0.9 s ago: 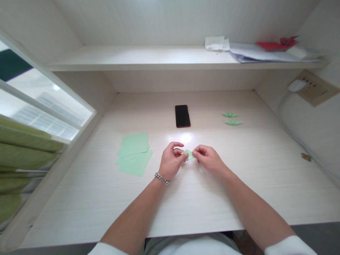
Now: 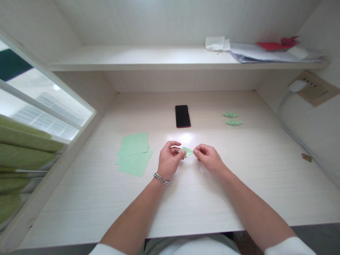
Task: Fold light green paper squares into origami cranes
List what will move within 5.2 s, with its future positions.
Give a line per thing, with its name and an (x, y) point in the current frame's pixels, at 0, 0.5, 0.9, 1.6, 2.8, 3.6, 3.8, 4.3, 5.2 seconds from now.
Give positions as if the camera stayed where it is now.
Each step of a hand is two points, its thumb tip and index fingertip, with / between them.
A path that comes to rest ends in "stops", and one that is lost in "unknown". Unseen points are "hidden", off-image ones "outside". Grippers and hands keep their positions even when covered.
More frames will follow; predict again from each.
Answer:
partly folded light green paper: (188, 152) (188, 151) (189, 150) (194, 158) (195, 160) (195, 160) (194, 159) (194, 157) (193, 152)
left hand: (187, 152)/(180, 145) (187, 151)/(179, 145) (188, 151)/(183, 144) (196, 159)/(194, 158) (196, 158)/(194, 159) (194, 156)/(194, 159) (192, 155)/(193, 160) (192, 156)/(192, 160) (192, 157)/(192, 151)
right hand: (194, 152)/(195, 156) (195, 151)/(195, 156) (196, 149)/(197, 153) (196, 150)/(195, 153) (193, 151)/(194, 154) (194, 151)/(195, 154) (194, 151)/(194, 153) (195, 150)/(194, 153) (193, 151)/(192, 146)

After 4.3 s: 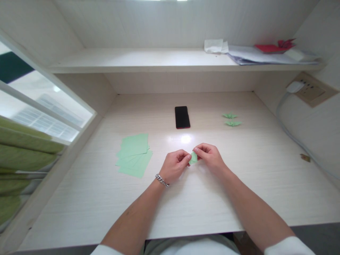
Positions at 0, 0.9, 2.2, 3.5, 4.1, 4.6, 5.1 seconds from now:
partly folded light green paper: (193, 157) (192, 152) (190, 149) stops
left hand: (192, 156)/(192, 160) (191, 157)/(191, 152) (189, 151)/(186, 147) (185, 147)/(186, 149) (184, 147)/(187, 150) (188, 152)/(186, 148) (188, 152)/(188, 146)
right hand: (194, 150)/(194, 153) (193, 152)/(191, 147) (194, 151)/(192, 146) (195, 152)/(190, 144) (195, 153)/(189, 150) (194, 154)/(190, 153) (190, 158)/(191, 147)

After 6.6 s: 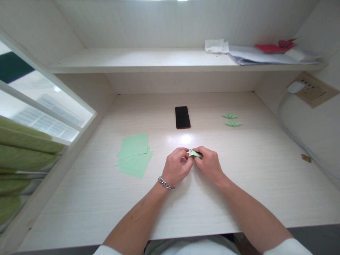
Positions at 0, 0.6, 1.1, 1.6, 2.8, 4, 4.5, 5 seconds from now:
partly folded light green paper: (194, 154) (189, 154) (187, 152) (191, 149) (188, 152) (185, 155) stops
left hand: (191, 159)/(191, 160) (185, 155)/(189, 147) (184, 155)/(187, 145) (188, 154)/(189, 149) (185, 153)/(187, 147) (187, 152)/(189, 149) (186, 153)/(188, 152) (188, 155)/(190, 153)
right hand: (198, 156)/(192, 153) (195, 158)/(189, 153) (193, 157)/(190, 154) (197, 153)/(195, 151) (191, 157)/(189, 154) (190, 154)/(187, 151) stops

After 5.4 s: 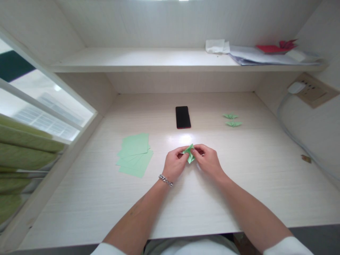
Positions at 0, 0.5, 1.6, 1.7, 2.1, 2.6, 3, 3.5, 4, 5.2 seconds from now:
left hand: (190, 154)/(192, 148) (192, 154)/(191, 147) (192, 159)/(193, 151) (193, 157)/(193, 152) (192, 160)/(194, 153) (193, 160)/(194, 153) (193, 161)/(194, 153) (192, 156)/(190, 148) (192, 155)/(188, 147) (189, 157)/(191, 150)

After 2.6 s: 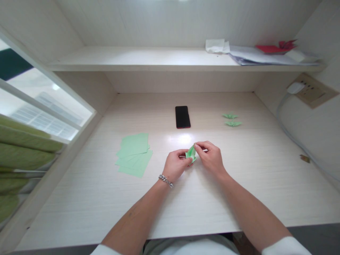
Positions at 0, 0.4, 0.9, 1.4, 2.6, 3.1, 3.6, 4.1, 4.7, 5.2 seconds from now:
partly folded light green paper: (191, 153) (191, 153) (189, 151) (189, 152) (193, 156) (192, 158) (190, 158) (191, 155) (191, 158) (190, 160)
left hand: (192, 160)/(193, 153) (192, 160)/(194, 153) (191, 156)/(189, 148) (191, 155)/(188, 147) (189, 156)/(190, 150) (188, 160)/(190, 152) (190, 157)/(191, 151) (188, 152)/(190, 150) (188, 152)/(191, 151) (190, 155)/(190, 151)
right hand: (197, 146)/(194, 146) (198, 145)/(194, 144) (192, 151)/(190, 150) (191, 150)/(191, 148) (195, 152)/(192, 148) (194, 155)/(189, 152) (194, 155)/(188, 152) (193, 151)/(190, 150) (191, 154)/(189, 155) (191, 154)/(189, 157)

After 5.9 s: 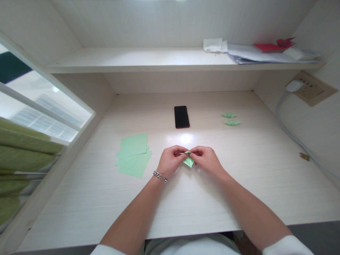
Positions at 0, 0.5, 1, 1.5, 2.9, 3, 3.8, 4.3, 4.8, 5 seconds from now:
left hand: (190, 155)/(188, 152) (190, 154)/(189, 152) (190, 152)/(190, 151) (193, 153)/(190, 149) (195, 160)/(191, 151) (195, 160)/(192, 151) (192, 155)/(192, 155) stops
right hand: (191, 155)/(188, 155) (191, 153)/(189, 152) (191, 153)/(189, 151) (191, 151)/(190, 149) (192, 150)/(189, 149) (192, 150)/(190, 149) (192, 150)/(190, 150) (195, 147)/(193, 146) (192, 152)/(191, 150) (194, 151)/(191, 151)

